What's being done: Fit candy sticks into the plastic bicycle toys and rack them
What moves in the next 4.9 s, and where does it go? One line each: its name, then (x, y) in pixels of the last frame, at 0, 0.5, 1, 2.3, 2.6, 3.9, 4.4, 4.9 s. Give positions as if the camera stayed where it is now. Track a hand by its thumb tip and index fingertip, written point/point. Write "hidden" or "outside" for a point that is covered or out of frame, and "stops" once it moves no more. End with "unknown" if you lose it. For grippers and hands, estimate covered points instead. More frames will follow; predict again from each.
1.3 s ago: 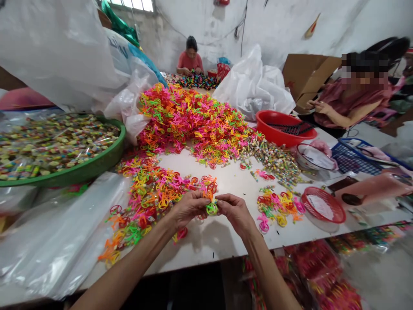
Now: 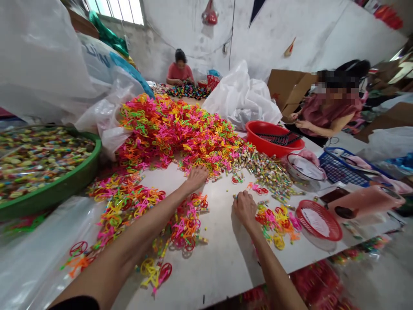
pink and red toy bicycle: hidden (205, 186) (213, 189) (204, 234) (199, 219) hidden hidden hidden
small candy stick: (236, 197) (231, 205) (233, 201) (213, 237) (208, 227) hidden hidden hidden
left hand: (206, 178)/(209, 177) (205, 189)/(207, 186) (216, 195)/(215, 197) (210, 238)/(207, 238) (199, 224)/(201, 210) (202, 177)/(205, 176) (195, 175)/(196, 172) (191, 175)/(193, 172)
right hand: (238, 200)/(237, 200) (233, 206)/(232, 207) (236, 203)/(234, 202) (214, 238)/(210, 241) (214, 234)/(210, 228) (240, 179)/(240, 179) (219, 179)/(218, 177) (219, 181)/(216, 180)

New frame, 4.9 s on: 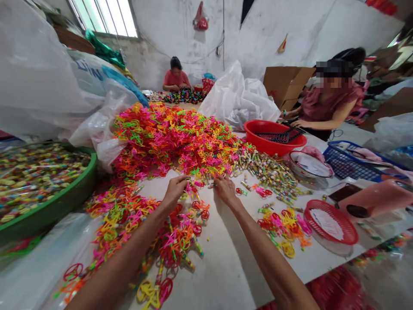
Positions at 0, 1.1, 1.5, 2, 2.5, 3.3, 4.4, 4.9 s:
pink toy bicycle with lime wheels: (188, 182) (183, 218) (193, 228) (194, 214) (198, 220) (199, 227) (207, 248) (203, 245)
small candy stick: hidden hidden hidden hidden (227, 175) (221, 204) (215, 252) (222, 246)
left hand: (188, 182)/(191, 179) (185, 217)/(182, 211) (197, 224)/(194, 224) (204, 218)/(201, 216) (204, 221)/(201, 223) (205, 229)/(202, 227) (211, 247)/(210, 236) (211, 248)/(210, 243)
right hand: (219, 186)/(217, 184) (253, 213)/(251, 211) (234, 204)/(234, 200) (241, 177)/(238, 174) (231, 175)/(231, 175) (225, 206)/(221, 206) (224, 248)/(217, 249) (225, 243)/(221, 247)

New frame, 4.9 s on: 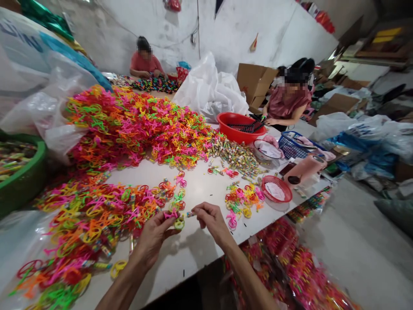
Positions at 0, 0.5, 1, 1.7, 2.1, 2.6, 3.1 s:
pink toy bicycle with lime wheels: (174, 215) (180, 222) (181, 223) (180, 224) (175, 226) (138, 255) (111, 304)
small candy stick: (191, 214) (191, 219) (190, 221) (189, 219) (184, 223) (150, 247) (127, 295)
left hand: (180, 215)/(181, 214) (184, 220)/(183, 221) (185, 224)/(185, 221) (182, 224)/(183, 223) (175, 224)/(176, 225) (140, 257)/(147, 250) (114, 300)/(121, 291)
right hand: (193, 210)/(190, 214) (195, 211)/(191, 217) (195, 212)/(191, 219) (193, 210)/(191, 218) (186, 217)/(185, 217) (155, 243)/(154, 240) (121, 306)/(124, 291)

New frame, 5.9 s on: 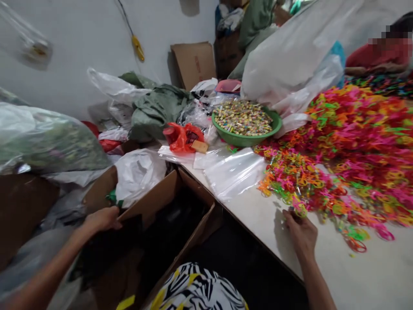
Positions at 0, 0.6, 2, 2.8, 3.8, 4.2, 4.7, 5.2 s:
black plastic grid rack: hidden (197, 148) (289, 213) (291, 233) (291, 232) (296, 235) (290, 232) (298, 233)
black plastic grid rack: hidden (204, 146) (214, 149) stops
pink toy bicycle with lime wheels: (298, 207) (299, 209) (361, 238) (320, 230) (265, 207) stops
yellow toy bicycle: hidden hidden hidden hidden (299, 199) (300, 198) (290, 200) (293, 212)
right hand: (283, 211)/(285, 212) (286, 212)/(287, 213) (336, 232)/(336, 236) (308, 234)/(312, 237) (300, 207)/(295, 200) (308, 199)/(302, 198) (295, 204)/(294, 206) (282, 222)/(286, 220)

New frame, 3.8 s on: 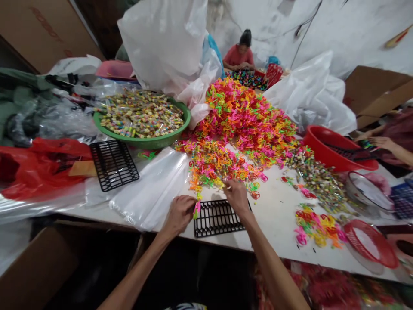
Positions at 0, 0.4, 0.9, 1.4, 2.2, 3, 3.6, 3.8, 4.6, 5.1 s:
black plastic grid rack: (221, 217) (225, 216) (220, 217) (226, 214) (231, 219) (234, 211) (242, 216) (241, 218) (241, 220) (237, 218)
pink toy bicycle with lime wheels: (197, 207) (197, 209) (196, 209) (198, 207) (202, 208) (208, 203) hidden hidden hidden hidden
yellow toy bicycle: (220, 183) (221, 181) (214, 189) (215, 205) (210, 228) (209, 228) (214, 236) stops
left hand: (195, 209)/(199, 203) (195, 209)/(198, 210) (195, 210)/(198, 209) (195, 209)/(199, 211) (204, 204)/(206, 208) (207, 204)/(207, 207) (221, 200)/(223, 183) (217, 199)/(220, 183) (221, 199)/(225, 186) (221, 203)/(226, 190)
right hand: (222, 190)/(218, 186) (226, 179)/(223, 180) (219, 189)/(219, 190) (212, 215)/(215, 211) (206, 227)/(206, 228) (209, 229)/(206, 227) (250, 182)/(252, 182) (250, 188)/(249, 189) (220, 200)/(217, 199) (246, 198)/(245, 198)

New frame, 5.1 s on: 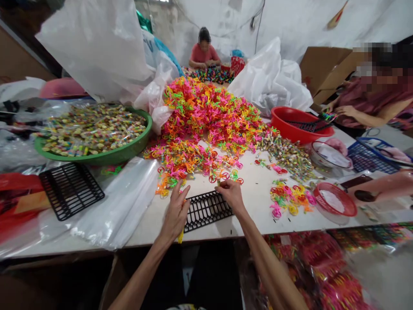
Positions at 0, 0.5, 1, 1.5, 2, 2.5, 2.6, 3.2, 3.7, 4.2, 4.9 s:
black plastic grid rack: (206, 209) (211, 206) (212, 203) (209, 205) (211, 205) (212, 206) (212, 206) (213, 205) (214, 208) (214, 206) (213, 204)
orange toy bicycle with pink wheels: (224, 184) (202, 213) (185, 223) (189, 220) (186, 225) stops
pink toy bicycle with yellow wheels: hidden hidden hidden hidden (223, 177) (222, 181) (208, 184) (201, 190) (196, 195) hidden hidden
pink toy bicycle with red wheels: hidden hidden hidden hidden hidden hidden hidden hidden hidden (213, 191) (191, 212)
left hand: (188, 199)/(193, 185) (188, 199)/(193, 185) (190, 198)/(193, 184) (190, 196)/(193, 185) (192, 196)/(191, 179) (191, 194)/(194, 181) (191, 194)/(193, 180) (191, 192)/(193, 180) (193, 195)/(198, 182) (193, 195)/(197, 183) (197, 199)/(195, 182)
right hand: (218, 187)/(218, 188) (191, 220)/(194, 221) (191, 225)/(187, 226) (190, 222)/(190, 229) (217, 184)/(215, 181) (216, 186)/(217, 183) (206, 193)/(208, 192) (197, 196)/(205, 174) (200, 193)/(197, 181) (206, 198)/(207, 196) (205, 209)/(202, 207)

